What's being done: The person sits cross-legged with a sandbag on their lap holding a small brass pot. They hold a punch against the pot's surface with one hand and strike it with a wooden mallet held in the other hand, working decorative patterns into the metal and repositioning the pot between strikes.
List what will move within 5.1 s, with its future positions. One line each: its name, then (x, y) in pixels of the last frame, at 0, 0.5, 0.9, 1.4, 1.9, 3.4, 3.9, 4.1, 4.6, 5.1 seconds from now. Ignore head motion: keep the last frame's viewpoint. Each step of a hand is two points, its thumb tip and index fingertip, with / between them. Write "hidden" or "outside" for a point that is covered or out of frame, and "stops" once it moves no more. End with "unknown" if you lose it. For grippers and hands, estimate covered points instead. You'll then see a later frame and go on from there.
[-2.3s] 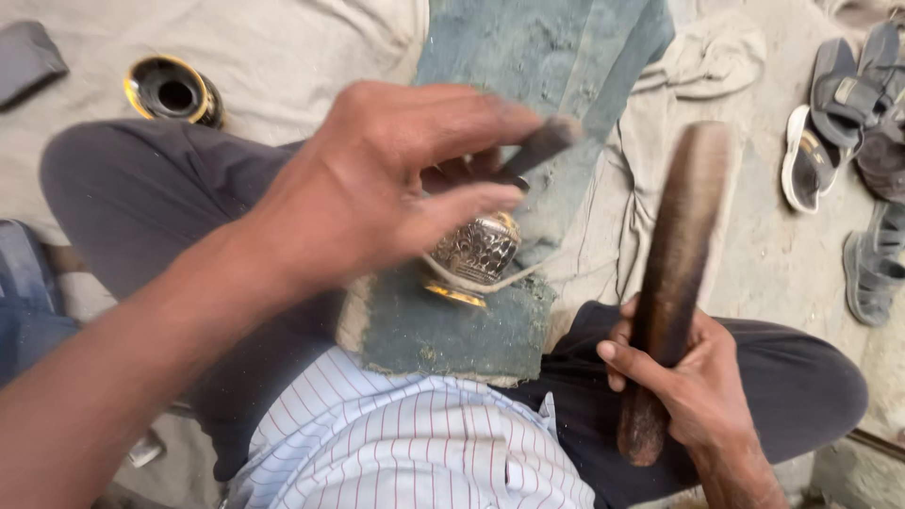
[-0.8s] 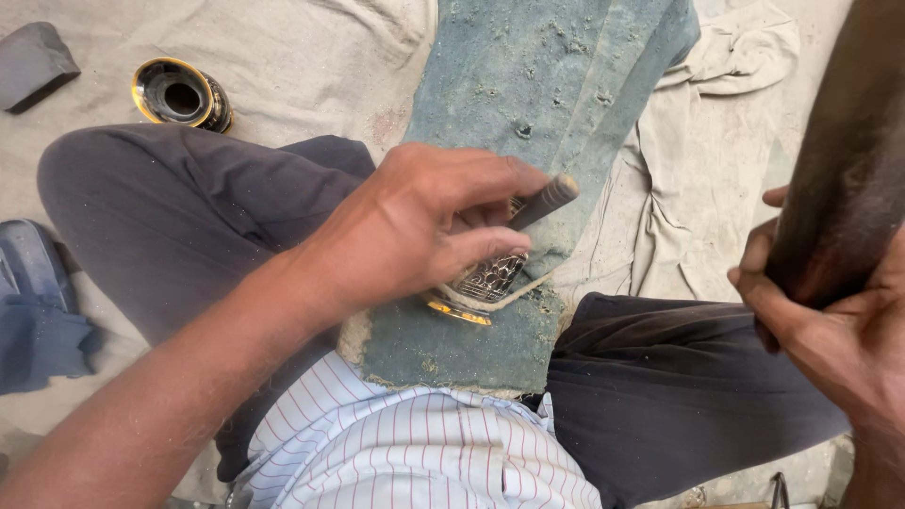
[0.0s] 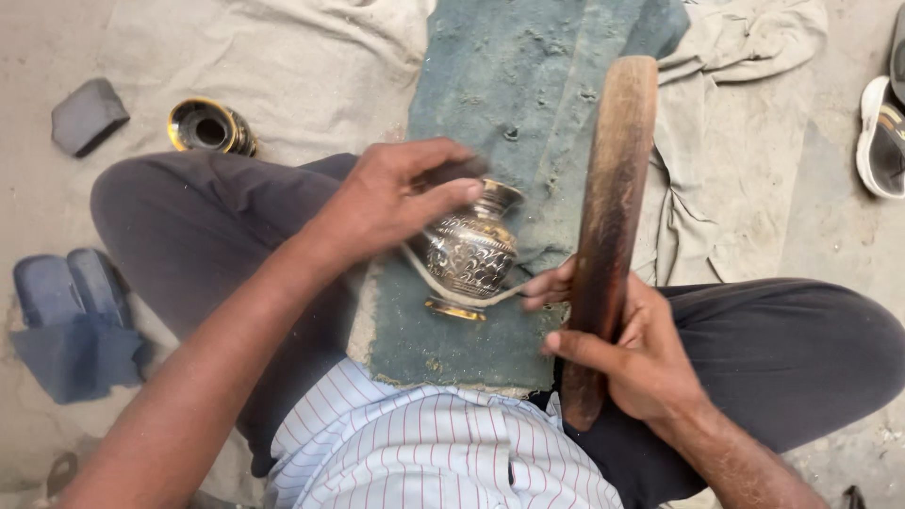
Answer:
wooden mallet stick: (608, 238) (601, 253) (622, 255) (604, 245) (826, 251) outside (734, 324) (735, 332) (811, 353) (808, 373)
dark metal punch: (455, 173) (507, 189) (222, 196) (451, 210) (507, 245) (541, 272) (537, 278) (537, 279) (543, 281) (549, 286)
left hand: (475, 192)/(475, 171) (489, 192)/(494, 174) (259, 225)/(267, 196) (465, 258)/(468, 212) (505, 280)/(527, 233) (521, 299)/(570, 253) (515, 302)/(568, 259) (515, 303)/(572, 264) (517, 307)/(572, 271) (522, 295)/(570, 272)
right hand: (559, 343)/(563, 276) (554, 330)/(555, 273) (568, 325)/(572, 269) (551, 328)/(561, 270) (689, 357)/(705, 334) (775, 363)/(797, 340) (767, 373)/(796, 353) (766, 370)/(790, 351) (776, 368)/(801, 353) (758, 371)/(779, 348)

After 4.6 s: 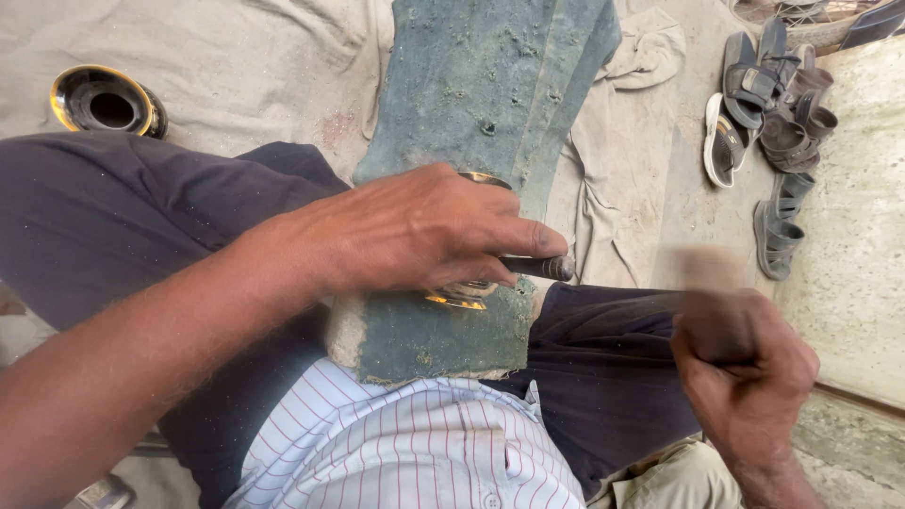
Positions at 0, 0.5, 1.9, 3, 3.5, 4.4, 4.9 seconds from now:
wooden mallet stick: (711, 308) (713, 323) (691, 257) (659, 283) (739, 290) (725, 233) (664, 235)
dark metal punch: (534, 266) (536, 270) (529, 236) (531, 248) (533, 250) (531, 216) (520, 225)
left hand: (511, 290)/(560, 256) (513, 279)/(554, 257) (508, 267)/(552, 219) (509, 271)/(559, 231) (511, 273)/(565, 236) (512, 252)/(549, 197) (501, 256)/(529, 212)
right hand: (688, 322)/(705, 309) (679, 326)/(693, 307) (691, 312)/(706, 294) (694, 316)/(716, 292) (685, 320)/(703, 298) (657, 308)/(671, 282) (682, 293)/(698, 266)

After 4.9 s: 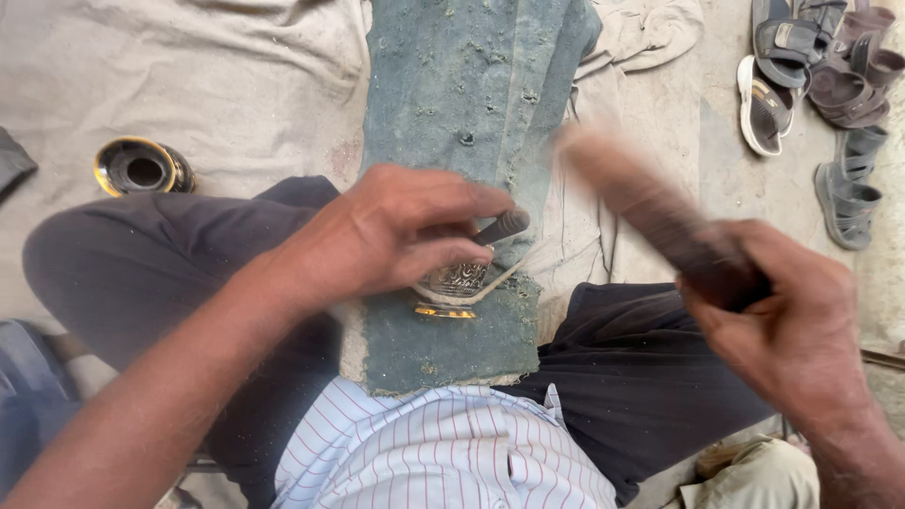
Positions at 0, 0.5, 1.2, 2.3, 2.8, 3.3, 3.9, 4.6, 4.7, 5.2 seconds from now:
wooden mallet stick: (665, 219) (592, 201) (495, 226) (590, 211) (596, 212) (633, 210) (675, 161) (604, 96) (611, 138) (608, 153)
dark metal punch: (499, 229) (386, 184) (411, 226) hidden hidden (440, 221) (437, 203) stops
engraved brass pot: (455, 274) (455, 274) (464, 258) (474, 254) stops
left hand: (483, 262)/(507, 214) (407, 225)/(398, 171) (416, 264)/(401, 208) (389, 333)/(374, 289) (410, 303)/(412, 261) (455, 257)/(444, 213) (471, 226)/(446, 214) (466, 225)/(435, 196) (466, 225)/(435, 206) (461, 224)/(431, 189)
right hand: (691, 279)/(704, 249) (566, 286)/(574, 256) (501, 310)/(484, 260) (554, 242)/(554, 229) (559, 248)/(557, 237) (586, 256)/(587, 239) (630, 267)/(643, 195) (655, 141)/(645, 95) (657, 142)/(640, 99) (666, 151)/(646, 100)

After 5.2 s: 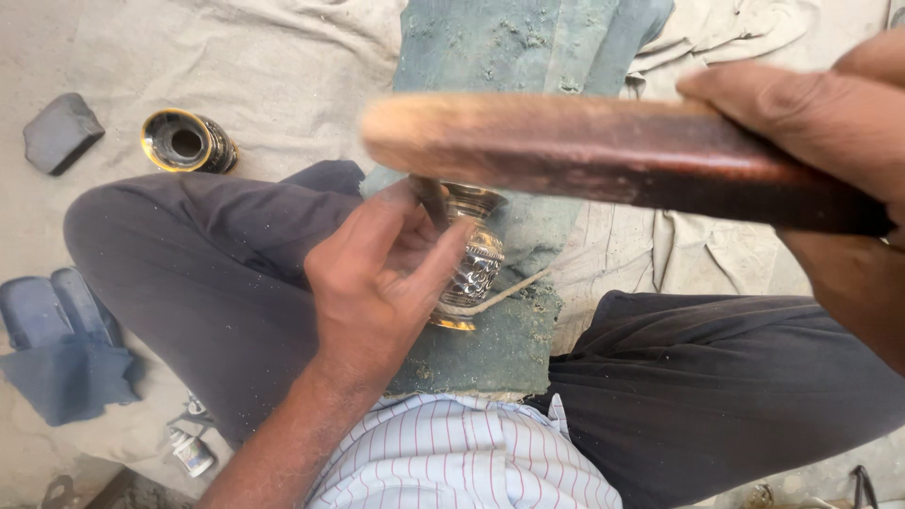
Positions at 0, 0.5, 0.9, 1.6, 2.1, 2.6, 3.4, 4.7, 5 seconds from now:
wooden mallet stick: (651, 158) (637, 100) (645, 149) (823, 85) (883, 69) (853, 221) (677, 64) (676, 168) (723, 146)
dark metal punch: (431, 202) (434, 198) (436, 199) (435, 198) (434, 200) (428, 196) (377, 193) (487, 202) (487, 203)
left hand: (463, 228)/(432, 185) (462, 230)/(430, 185) (462, 229)/(434, 195) (460, 226)/(431, 188) (460, 225)/(434, 189) (460, 223)/(438, 204) (429, 215)/(401, 175) (494, 246)/(484, 182) (491, 245)/(480, 189)
right hand: (728, 161)/(707, 94) (672, 162)/(656, 84) (717, 175)/(698, 90) (720, 143)/(773, 128) (735, 172)/(757, 110) (799, 119)/(811, 105) (780, 192)/(787, 120) (731, 234)/(736, 149) (724, 225)/(736, 154)

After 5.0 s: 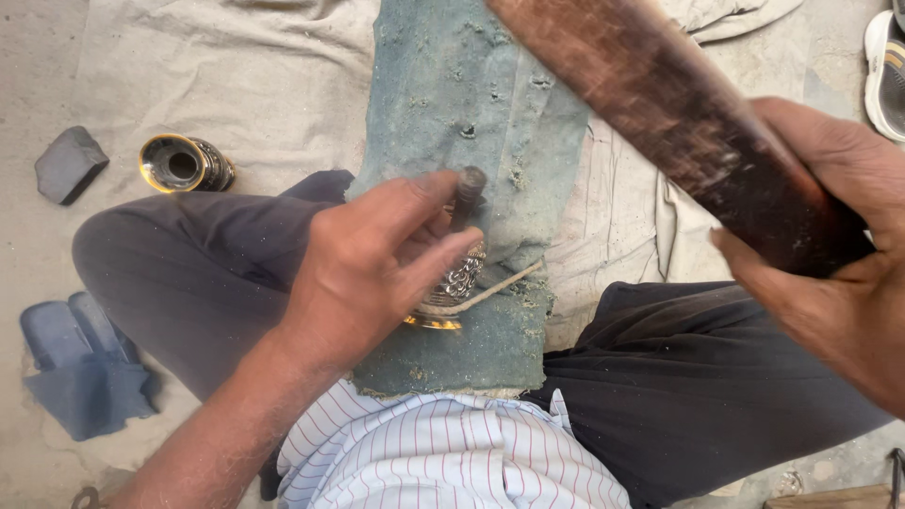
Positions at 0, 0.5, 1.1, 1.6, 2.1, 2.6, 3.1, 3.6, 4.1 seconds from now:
wooden mallet stick: (693, 127) (644, 194) (728, 135) (667, 189) (680, 185) (786, 118) (704, 306) (768, 343) (659, 365)
dark metal punch: (465, 201) (465, 210) (470, 200) (470, 202) (463, 213) (432, 218) (524, 270) (525, 275) (528, 296)
left hand: (473, 242)/(458, 188) (472, 237)/(461, 185) (471, 237)/(462, 179) (472, 237)/(465, 182) (468, 241)/(458, 200) (455, 246)/(448, 209) (494, 293)/(528, 251) (494, 302)/(547, 257) (496, 314)/(560, 276)
right hand: (701, 206)/(706, 134) (702, 227)/(693, 146) (712, 244)/(688, 182) (719, 243)/(728, 199) (748, 248)/(751, 205) (726, 235)/(755, 147) (626, 402)/(652, 350) (642, 419)/(677, 382) (633, 435)/(666, 413)

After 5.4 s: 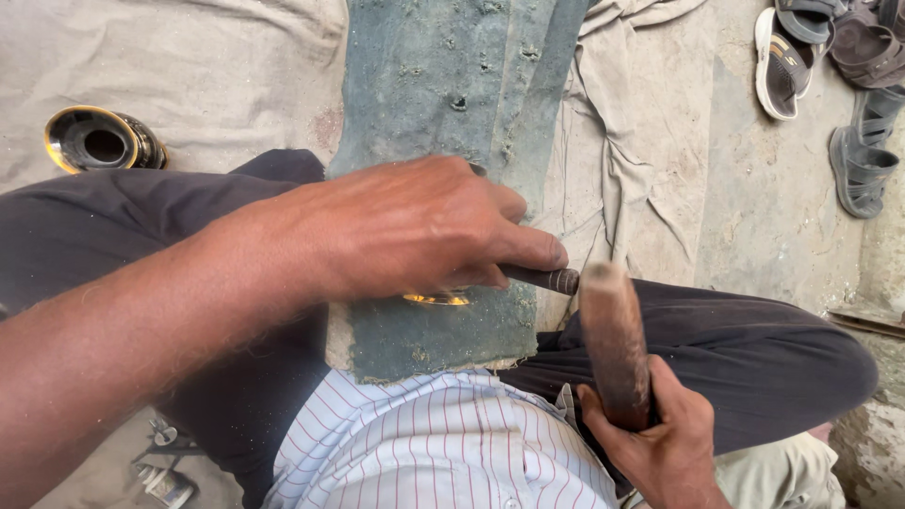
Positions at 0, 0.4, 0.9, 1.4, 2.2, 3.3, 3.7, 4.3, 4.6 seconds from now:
wooden mallet stick: (617, 346) (621, 348) (663, 319) (642, 179) (618, 146) (634, 181) (810, 118) (654, 231) (605, 271)
dark metal punch: (539, 276) (538, 279) (466, 189) (431, 206) (434, 194) (440, 202) (440, 197) (515, 215) (519, 236)
left hand: (498, 286)/(564, 264) (498, 287)/(565, 269) (485, 224)/(491, 172) (458, 223)/(426, 179) (456, 220)/(429, 183) (457, 223)/(433, 182) (453, 222)/(435, 176) (503, 251)/(522, 198) (496, 259)/(518, 213)
right hand: (583, 395)/(612, 377) (588, 394)/(618, 373) (598, 377)/(618, 342) (699, 248)/(708, 175) (723, 205)/(701, 131) (696, 206)/(688, 128) (690, 204)/(707, 112) (607, 323)/(624, 272) (610, 333)/(633, 306)

